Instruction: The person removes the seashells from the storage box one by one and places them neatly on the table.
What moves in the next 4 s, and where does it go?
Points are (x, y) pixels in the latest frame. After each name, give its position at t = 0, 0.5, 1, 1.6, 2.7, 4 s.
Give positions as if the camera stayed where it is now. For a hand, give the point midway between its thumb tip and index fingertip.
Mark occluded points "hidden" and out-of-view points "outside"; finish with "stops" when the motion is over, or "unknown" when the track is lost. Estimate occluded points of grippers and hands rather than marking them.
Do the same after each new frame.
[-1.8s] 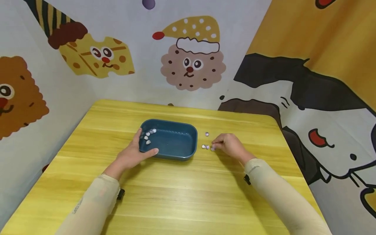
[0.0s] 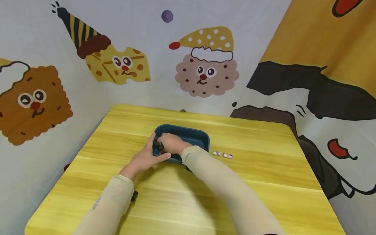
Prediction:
small white seashell: (166, 146) (170, 145) (244, 145) (238, 157) stops
right hand: (157, 151) (169, 145) (242, 143) (237, 151) (177, 131) (168, 143)

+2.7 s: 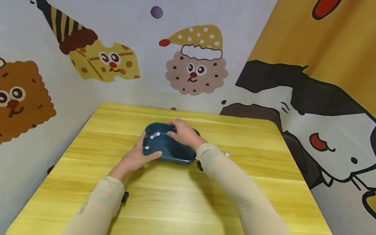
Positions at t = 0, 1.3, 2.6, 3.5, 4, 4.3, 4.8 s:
right hand: (168, 129) (159, 141) (158, 142) (164, 143) (165, 143) (166, 145) (185, 138)

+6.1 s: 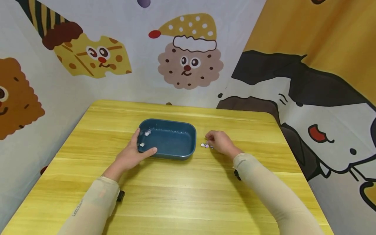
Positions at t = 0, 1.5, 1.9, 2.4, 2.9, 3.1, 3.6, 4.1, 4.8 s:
right hand: (207, 141) (198, 136) (196, 139) stops

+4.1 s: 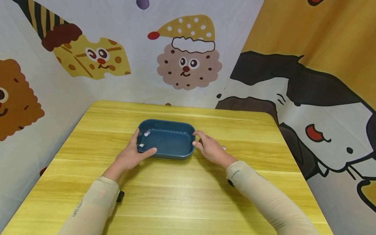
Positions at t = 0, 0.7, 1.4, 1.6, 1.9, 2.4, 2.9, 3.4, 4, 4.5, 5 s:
right hand: (193, 139) (193, 139) (188, 139) (187, 139) (184, 137) (159, 136) (159, 140) (150, 151) (134, 152) (138, 150) unknown

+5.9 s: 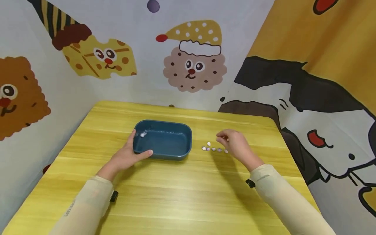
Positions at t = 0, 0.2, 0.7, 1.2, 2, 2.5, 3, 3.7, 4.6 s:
small purplish seashell: (145, 133) (145, 133) hidden hidden (241, 154) (236, 151) stops
right hand: (215, 139) (167, 133) (141, 141) (171, 135) (242, 155) (232, 147) (157, 133) (140, 150) unknown

